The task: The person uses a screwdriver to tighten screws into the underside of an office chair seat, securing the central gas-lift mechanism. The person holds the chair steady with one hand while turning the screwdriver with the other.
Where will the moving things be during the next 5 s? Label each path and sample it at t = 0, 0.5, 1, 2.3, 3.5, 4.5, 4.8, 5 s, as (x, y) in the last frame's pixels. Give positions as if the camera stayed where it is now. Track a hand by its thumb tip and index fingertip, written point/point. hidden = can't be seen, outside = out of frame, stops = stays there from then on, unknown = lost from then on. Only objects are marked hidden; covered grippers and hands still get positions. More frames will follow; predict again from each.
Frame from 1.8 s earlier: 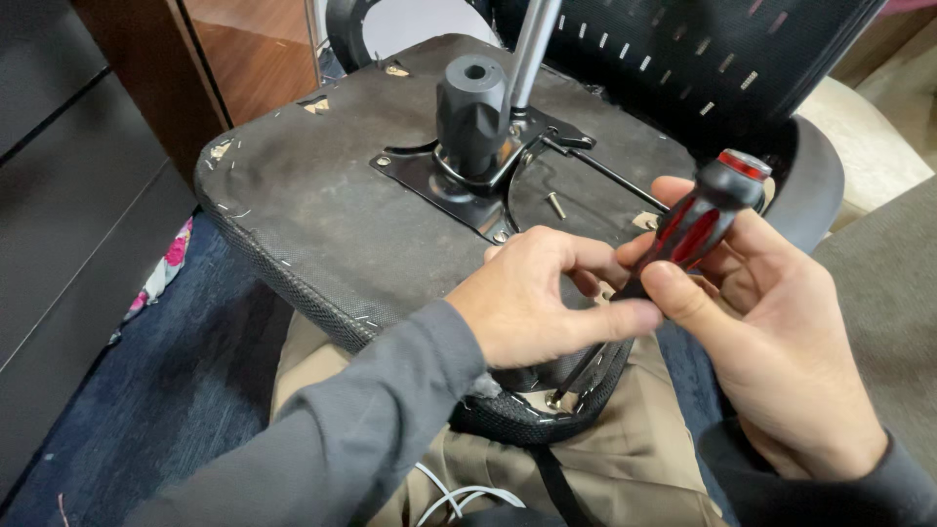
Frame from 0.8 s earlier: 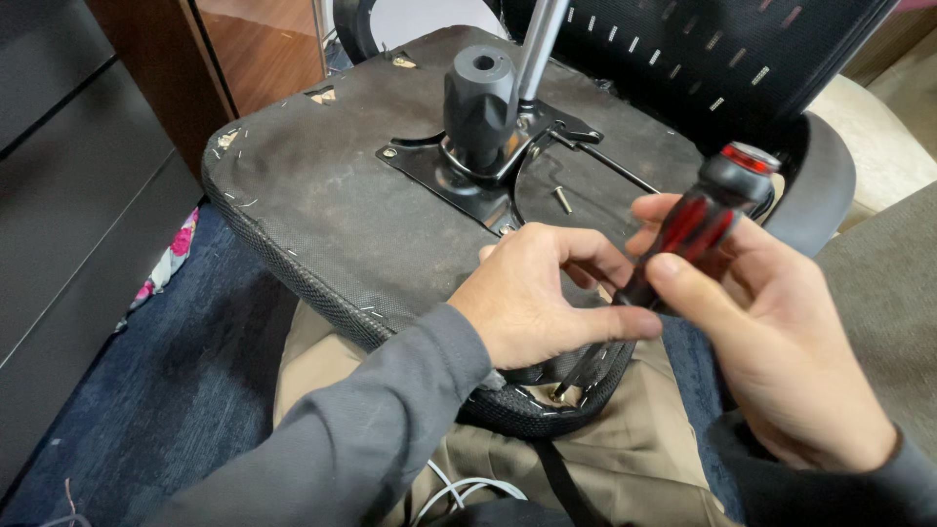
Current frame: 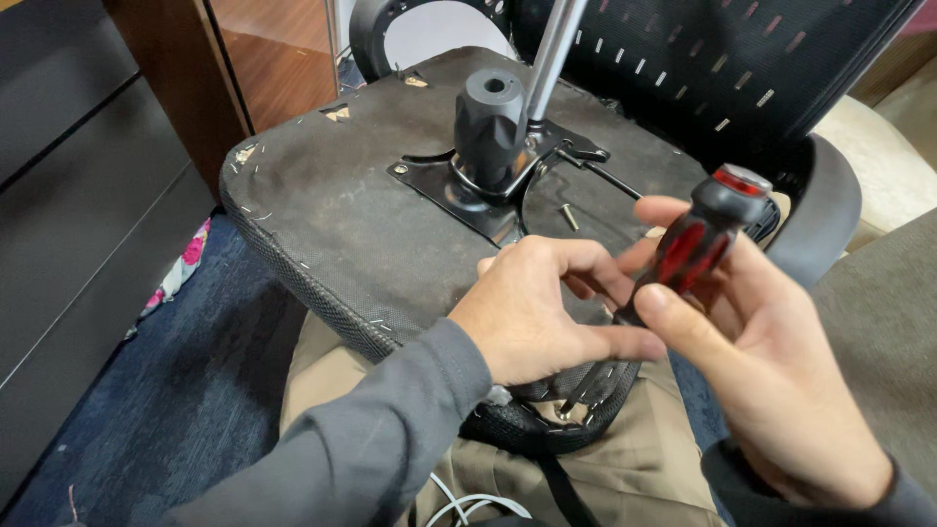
red and black screwdriver: (674, 266) (669, 263) (670, 266) (662, 266) (654, 262) (705, 275) stops
left hand: (655, 358)/(616, 307) (649, 366)/(598, 315) (665, 364)/(613, 309) (653, 372)/(608, 322) (638, 354)/(613, 308) (674, 346)/(653, 309) (670, 357)/(651, 306) (671, 354)/(644, 302)
right hand: (653, 303)/(651, 223) (654, 288)/(655, 225) (650, 283)/(653, 223) (630, 300)/(634, 215) (654, 291)/(640, 225) (689, 297)/(691, 222) (680, 295)/(682, 229) (681, 291)/(675, 225)

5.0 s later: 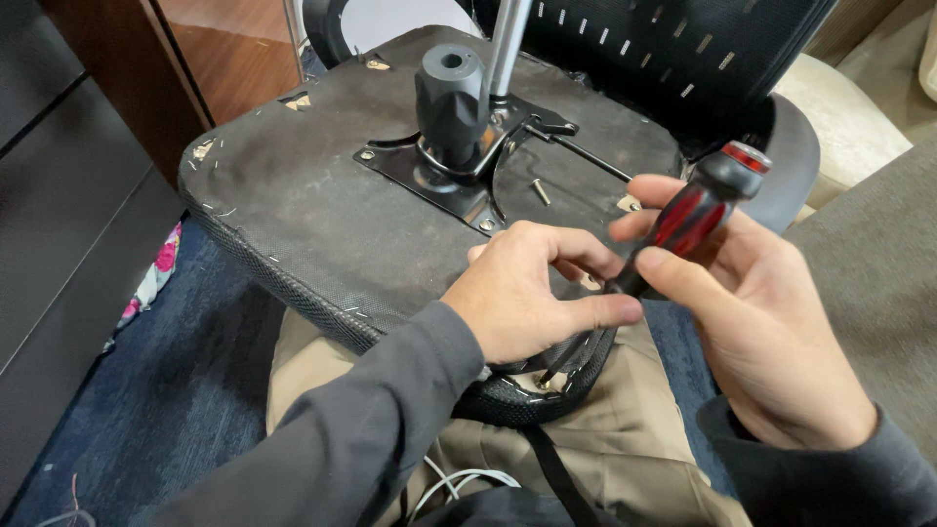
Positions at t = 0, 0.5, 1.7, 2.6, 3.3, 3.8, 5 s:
red and black screwdriver: (668, 240) (666, 238) (662, 243) (659, 240) (713, 226) (622, 281) (609, 321)
silver screw: (545, 382) (545, 379) (540, 379) (542, 381) (477, 248) stops
left hand: (643, 320)/(616, 272) (632, 327)/(598, 284) (630, 325)/(604, 287) (629, 337)/(593, 295) (545, 412)/(553, 363) (553, 401)/(526, 372) (469, 274)/(450, 250)
right hand: (648, 258)/(639, 193) (636, 264)/(640, 204) (628, 263)/(613, 236) (624, 266)/(616, 220) (717, 197)/(690, 196) (581, 307)/(575, 278) (574, 340)/(567, 313)

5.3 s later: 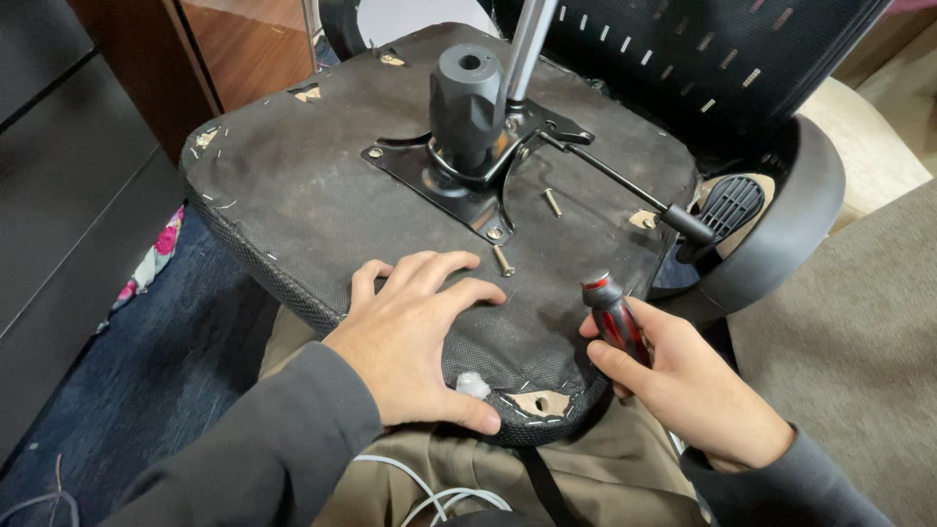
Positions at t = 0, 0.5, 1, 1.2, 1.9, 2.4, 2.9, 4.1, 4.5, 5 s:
red and black screwdriver: (622, 337) (604, 331) (752, 288) (822, 286) (785, 340) (778, 357) (801, 368) (776, 180) (771, 182) (745, 186)
black office chair: (461, 196) (465, 198) (485, 199) (500, 213) (556, 219) (569, 227) (602, 240) (645, 230) (686, 242) (686, 242)
left hand: (497, 431)/(502, 297) (461, 411)/(477, 312) (407, 359)/(439, 287) (405, 288)/(421, 278) (599, 289)/(584, 282) (623, 242)/(627, 254) (607, 256)/(578, 255) (604, 230)/(605, 250) (603, 235)/(611, 253) (604, 234)/(613, 252)
right hand: (584, 348)/(582, 339) (567, 344)/(564, 336) (700, 308)/(706, 272) (764, 301)/(782, 240) (732, 374)/(743, 286) (727, 394)/(735, 289) (742, 401)/(744, 300) (781, 163)/(750, 180) (772, 168)/(748, 181) (747, 184)/(729, 184)

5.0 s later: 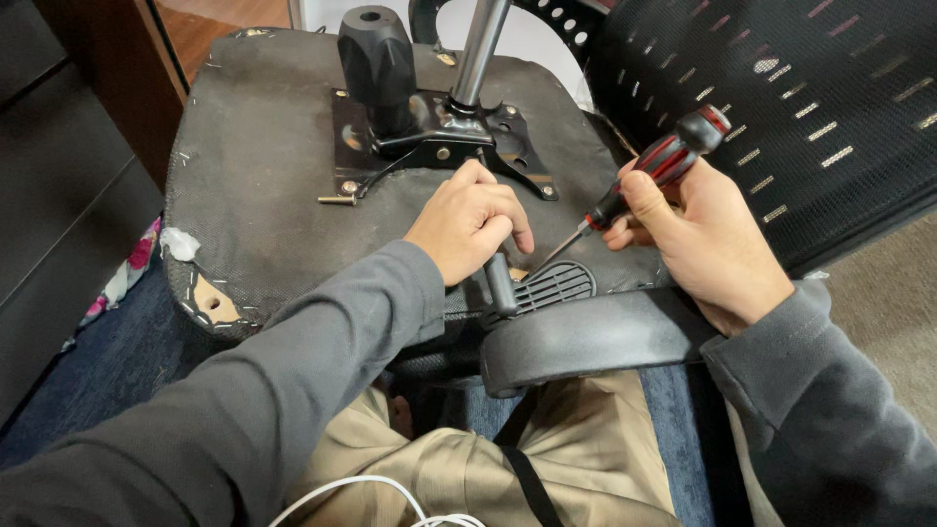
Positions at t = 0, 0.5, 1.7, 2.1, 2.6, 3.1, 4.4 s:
left hand: (504, 227)/(518, 248) (504, 228)/(519, 248) (566, 60)/(595, 45) (511, 255)/(543, 257) (511, 254)/(544, 257) (522, 251)/(561, 239) (587, 241)/(586, 222)
right hand: (631, 177)/(626, 181) (628, 183)/(623, 183) (627, 185)/(620, 183) (628, 188)/(622, 187) (631, 187)/(623, 187) (608, 213)/(612, 200) (613, 204)/(609, 174)

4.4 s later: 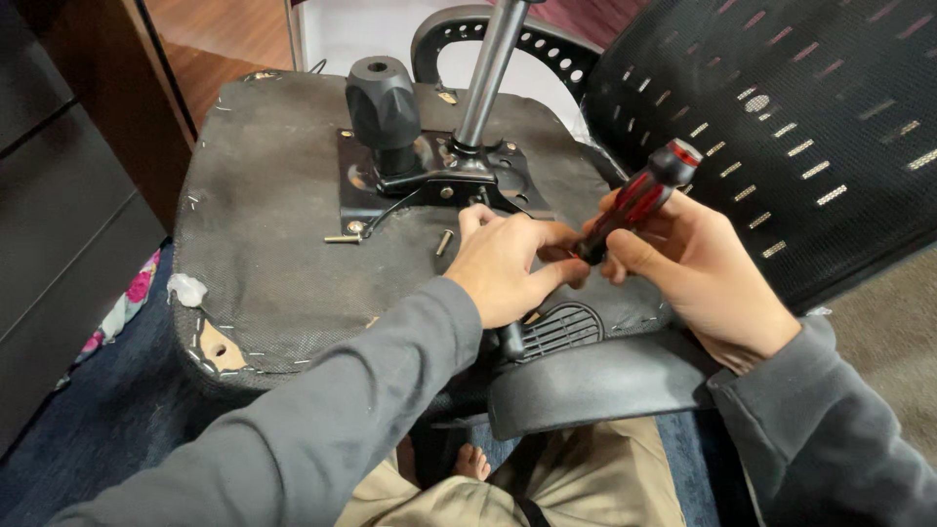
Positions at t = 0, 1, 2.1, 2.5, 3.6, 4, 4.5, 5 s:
left hand: (586, 276)/(585, 257) (589, 275)/(587, 254) (582, 255)/(591, 243) (581, 256)/(585, 232) (580, 260)/(587, 247) (585, 275)/(586, 250) (584, 261)/(598, 250) (583, 262)/(599, 252)
right hand: (611, 242)/(607, 212) (595, 247)/(597, 231) (605, 251)/(596, 212) (605, 246)/(597, 211) (607, 241)/(601, 211) (600, 241)/(605, 220) (608, 240)/(601, 213) (606, 237)/(596, 209)

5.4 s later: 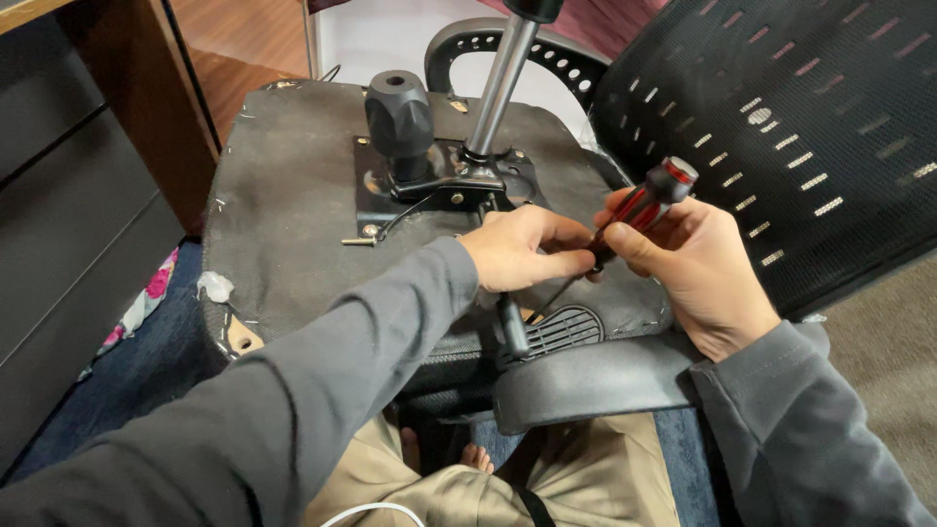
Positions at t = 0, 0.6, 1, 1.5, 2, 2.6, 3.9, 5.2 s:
left hand: (596, 269)/(603, 256) (598, 274)/(589, 249) (607, 272)/(587, 243) (598, 259)/(592, 241) (597, 255)/(593, 243) (593, 273)/(586, 246) (588, 270)/(589, 241) (584, 253)/(592, 245)

